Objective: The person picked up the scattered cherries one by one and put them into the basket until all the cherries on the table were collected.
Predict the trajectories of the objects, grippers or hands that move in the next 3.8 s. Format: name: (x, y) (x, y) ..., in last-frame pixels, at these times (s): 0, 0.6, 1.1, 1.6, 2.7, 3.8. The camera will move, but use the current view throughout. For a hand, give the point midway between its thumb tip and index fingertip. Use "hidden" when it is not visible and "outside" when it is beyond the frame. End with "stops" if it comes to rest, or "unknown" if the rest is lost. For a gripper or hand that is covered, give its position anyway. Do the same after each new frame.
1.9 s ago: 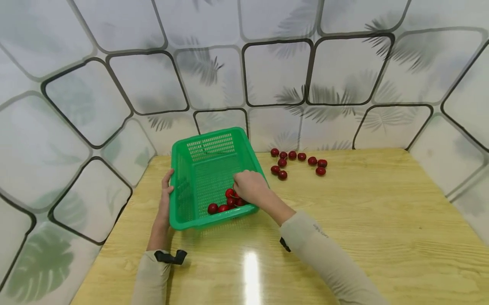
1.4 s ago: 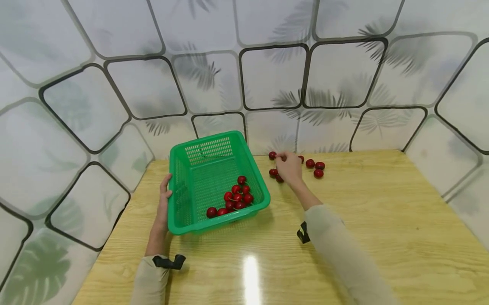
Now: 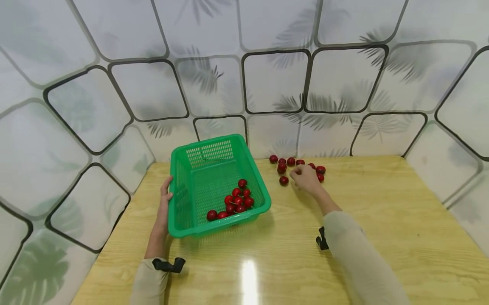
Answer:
red cherry: (282, 164) (262, 155) (239, 166) (225, 190) (223, 201) (222, 201)
right hand: (290, 174) (273, 163) (251, 172) (236, 192) (237, 204) (234, 200)

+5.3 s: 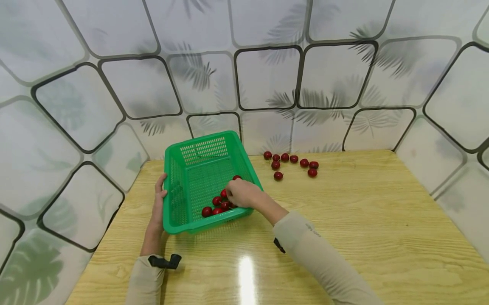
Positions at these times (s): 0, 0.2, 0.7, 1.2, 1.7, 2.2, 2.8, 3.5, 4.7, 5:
right hand: (232, 198) (232, 198) (232, 198) (232, 197) (232, 197) (228, 195) (234, 172) (282, 174) (286, 179) (286, 179)

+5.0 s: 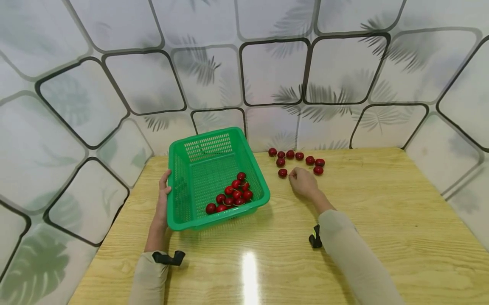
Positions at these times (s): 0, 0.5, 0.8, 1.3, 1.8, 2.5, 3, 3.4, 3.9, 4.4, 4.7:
red cherry: (283, 173) (275, 164) (263, 154) (226, 174) (221, 191) (219, 191) (221, 181) (219, 185) stops
right hand: (291, 177) (283, 168) (270, 160) (238, 175) (231, 190) (229, 195) (230, 195) (227, 192) (268, 149) (284, 157) (284, 159)

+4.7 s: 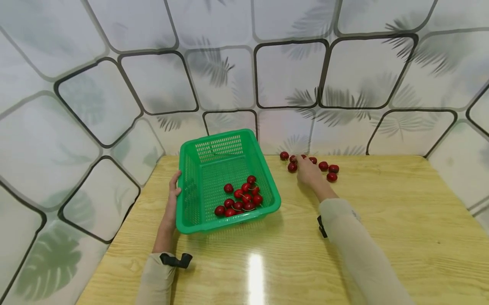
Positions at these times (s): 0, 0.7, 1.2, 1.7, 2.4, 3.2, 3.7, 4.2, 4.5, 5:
red cherry: (292, 167) (296, 173) (297, 177) (294, 169) (254, 165) (228, 194) stops
right hand: (297, 163) (300, 170) (304, 175) (304, 174) (260, 164) (236, 197) (236, 199) (238, 199) (237, 192) (274, 159)

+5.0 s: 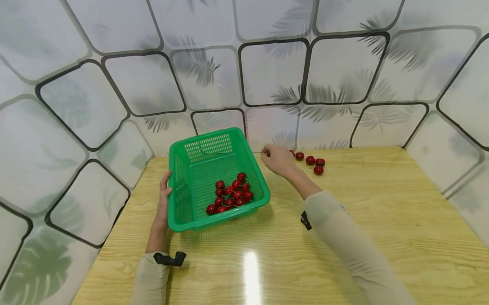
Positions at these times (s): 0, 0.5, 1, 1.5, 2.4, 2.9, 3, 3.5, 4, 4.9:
red cherry: (318, 170) hidden hidden hidden (307, 177) (280, 164) (269, 160) (218, 191) (216, 198) (211, 209)
right hand: (262, 156) (313, 169) (314, 173) (317, 176) (308, 173) (280, 161) (272, 159) (220, 186) (222, 202) (219, 209)

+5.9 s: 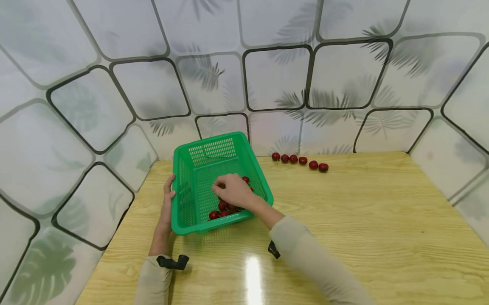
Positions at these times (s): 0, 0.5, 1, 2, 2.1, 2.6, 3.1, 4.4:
right hand: (215, 188) (277, 160) (275, 166) (273, 167) (273, 169) (276, 166) (277, 168) (289, 172)

